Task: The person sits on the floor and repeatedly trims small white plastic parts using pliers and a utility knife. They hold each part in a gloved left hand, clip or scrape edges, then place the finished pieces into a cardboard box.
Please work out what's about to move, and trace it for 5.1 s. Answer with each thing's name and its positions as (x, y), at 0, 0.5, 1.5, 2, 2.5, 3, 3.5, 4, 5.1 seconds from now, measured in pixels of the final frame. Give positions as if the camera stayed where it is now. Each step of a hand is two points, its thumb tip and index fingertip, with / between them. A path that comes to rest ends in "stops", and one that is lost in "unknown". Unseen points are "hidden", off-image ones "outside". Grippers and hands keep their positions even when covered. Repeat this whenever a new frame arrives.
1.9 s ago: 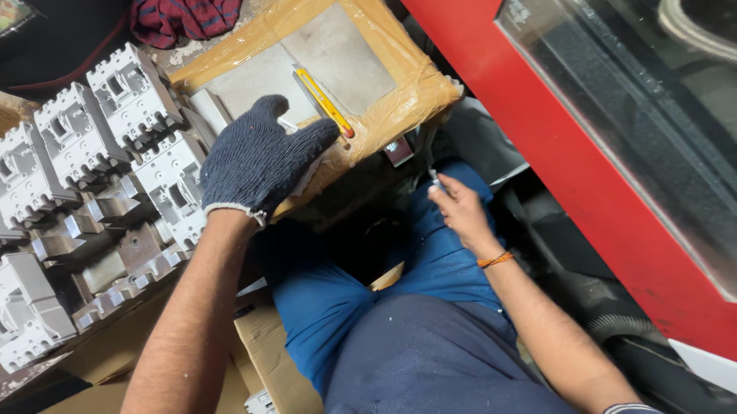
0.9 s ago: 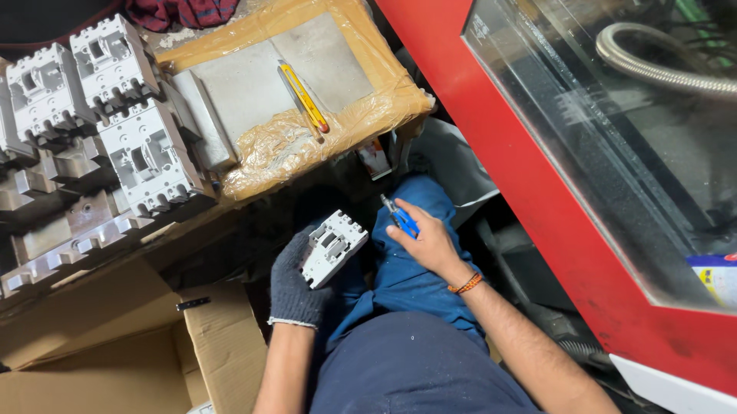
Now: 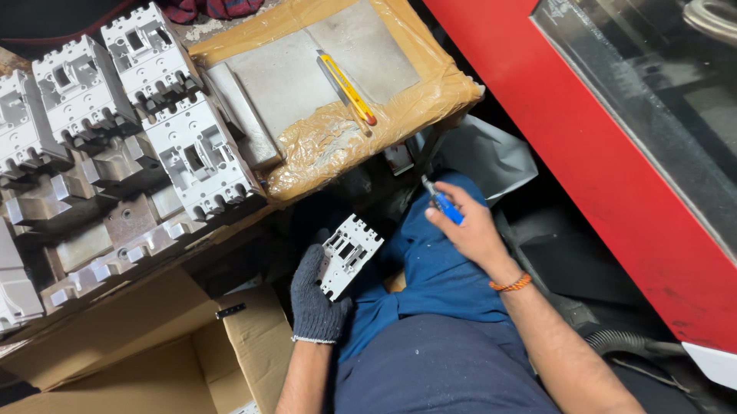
white plastic breaker housing: (349, 255) (344, 260) (348, 260) (346, 260) (332, 148) (323, 139) (327, 142) (331, 143) (334, 138)
blue-handled cutting pliers: (442, 202) (407, 81) (378, 56) stops
flat metal file with tan handle: (346, 99) (346, 99) (326, 77) (384, 228) (369, 240) (362, 245) (359, 183) (343, 158) (344, 163)
left hand: (347, 287)/(323, 246) (311, 265)/(319, 257) (342, 290)/(322, 257) (321, 257)/(320, 235) (358, 146)/(338, 123) (359, 94)/(329, 105) (372, 97)/(337, 118) (371, 100)/(341, 117) (369, 108)/(343, 119)
right hand: (428, 212)/(435, 184) (395, 96)/(397, 58) (346, 91)/(354, 89) (390, 231)/(388, 243) (370, 241)/(381, 258) (367, 251)/(377, 265) (371, 200)/(382, 222) (342, 163)/(350, 185) (345, 170)/(354, 188)

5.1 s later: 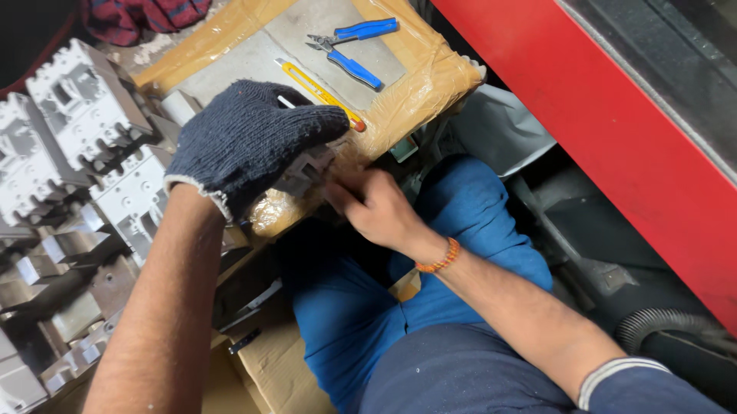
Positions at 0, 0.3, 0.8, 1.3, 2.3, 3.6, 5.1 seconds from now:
white plastic breaker housing: (306, 164) (300, 165) (302, 164) (293, 130) (291, 165) (306, 169) (304, 168)
flat metal file with tan handle: (326, 184) (365, 244) (371, 232) (370, 226) (366, 228) (346, 196) (327, 195)
left hand: (340, 126)/(315, 137) (341, 122)/(307, 134) (325, 122)/(260, 37) (307, 158)/(260, 101) (316, 151)/(268, 140) (349, 115)/(320, 127) (347, 121)/(307, 135)
right hand: (328, 187)/(343, 204) (378, 251)/(389, 266) (374, 236)/(381, 244) (371, 230)/(379, 238) (368, 232)/(377, 245) (361, 210)/(377, 226) (340, 208)/(354, 228)

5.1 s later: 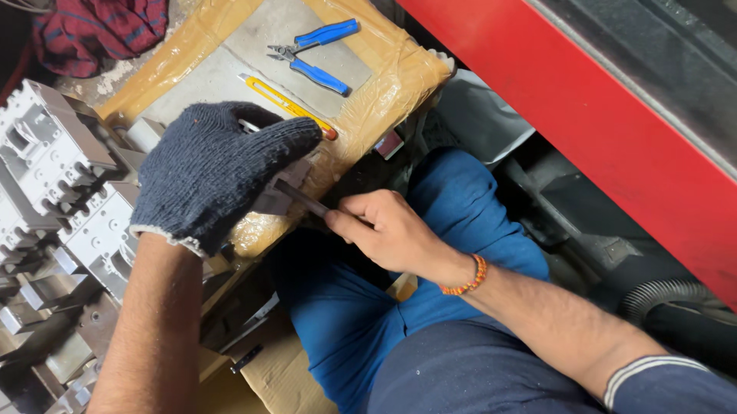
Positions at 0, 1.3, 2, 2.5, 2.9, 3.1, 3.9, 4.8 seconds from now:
white plastic breaker housing: (280, 184) (277, 190) (332, 296) (335, 293) stops
yellow utility knife: (289, 107) (289, 107) (289, 107) (289, 107) (289, 107) (289, 107) (289, 107) (288, 92)
flat metal file with tan handle: (312, 205) (366, 235) (370, 230) (379, 234) (385, 231) (409, 198) (312, 132) (283, 145)
left hand: (315, 132)/(280, 149) (329, 151)/(280, 130) (346, 327)/(297, 288) (343, 323)/(308, 291) (312, 312)/(319, 292) (324, 311)/(325, 295) (288, 302)/(305, 293) (292, 301)/(312, 292)
right hand: (326, 217)/(344, 235) (373, 240)/(382, 250) (376, 232)/(386, 249) (385, 238)/(393, 254) (394, 243)/(401, 255) (422, 211)/(422, 223) (328, 152)/(343, 150) (298, 95)/(308, 86)

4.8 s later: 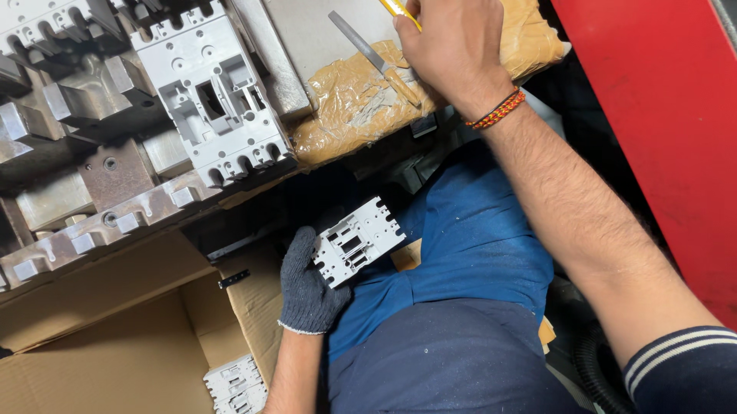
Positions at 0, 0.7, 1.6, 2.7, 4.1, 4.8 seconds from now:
white plastic breaker housing: (357, 240) (356, 245) (408, 279) (339, 261) stops
yellow utility knife: (401, 10) (484, 197) (458, 237) (439, 270) (431, 269) (431, 265)
left hand: (306, 233)/(328, 232) (315, 239)/(325, 234) (426, 325)/(398, 237) (334, 277)/(347, 229) (334, 274)/(362, 232) (329, 273)/(341, 229)
right hand: (403, 21)/(416, 15) (457, 204)/(464, 210) (430, 254)/(435, 256) (427, 269)/(417, 255) (413, 267)/(415, 258) (415, 263)/(414, 254)

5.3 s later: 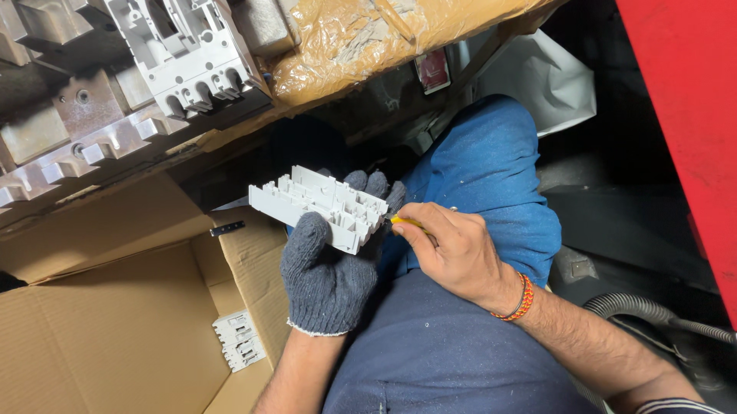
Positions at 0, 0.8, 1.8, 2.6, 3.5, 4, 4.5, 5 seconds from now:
white plastic breaker housing: (320, 207) (327, 204) (331, 200) (329, 205) (413, 272) (415, 274) (409, 272) (402, 268)
yellow utility knife: (416, 228) (417, 241) (427, 241) (450, 213) (420, 225) (423, 162) (451, 210) (471, 176)
left hand: (309, 222)/(343, 180) (318, 210)/(352, 174) (348, 212)/(357, 176) (320, 207)/(346, 174) (413, 268)/(420, 248) (416, 279)/(425, 255) (408, 275)/(428, 244) (407, 268)/(426, 242)
right hand: (398, 226)/(403, 217) (399, 243)/(398, 232) (397, 252)/(402, 232) (442, 225)/(436, 202) (429, 232)/(413, 214) (422, 173)/(421, 155) (463, 219)/(448, 205) (452, 179)/(448, 163)

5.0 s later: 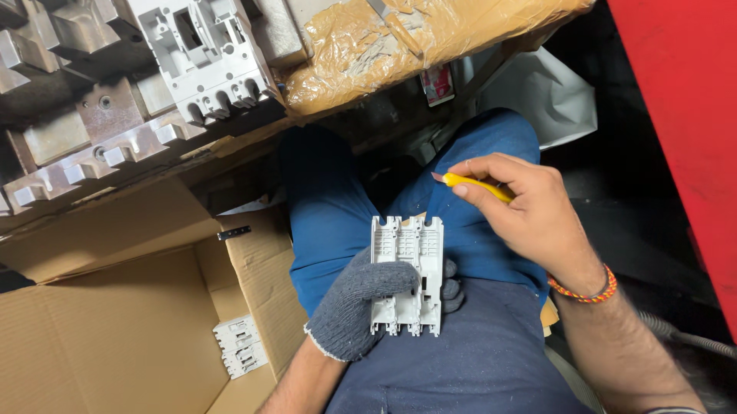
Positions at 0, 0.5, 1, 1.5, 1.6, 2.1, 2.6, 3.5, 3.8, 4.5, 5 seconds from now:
white plastic breaker housing: (407, 275) (412, 277) (411, 277) (363, 242) (362, 250) (375, 275) (383, 280) (372, 266) (353, 234) (334, 248) (335, 260)
yellow utility knife: (476, 186) (471, 218) (464, 214) (455, 221) (453, 221) (402, 261) (401, 263) (405, 250) (435, 223) (395, 266) (374, 261)
left hand: (411, 275)/(430, 251) (415, 274)/(421, 253) (418, 269)/(427, 253) (321, 222)/(365, 198) (324, 230)/(368, 204) (388, 256)/(392, 246) (395, 268)/(400, 243) (365, 233)/(382, 227) (336, 236)/(360, 198) (334, 263)/(364, 228) (339, 262)/(372, 231)
right hand: (456, 189)/(453, 173) (440, 229)/(436, 208) (440, 217)/(444, 207) (451, 230)/(442, 209) (447, 228)/(434, 207) (434, 268)/(406, 254) (426, 269)/(405, 258) (424, 254)/(413, 243) (445, 236)/(432, 214) (405, 280)/(401, 261) (395, 279)/(394, 263)

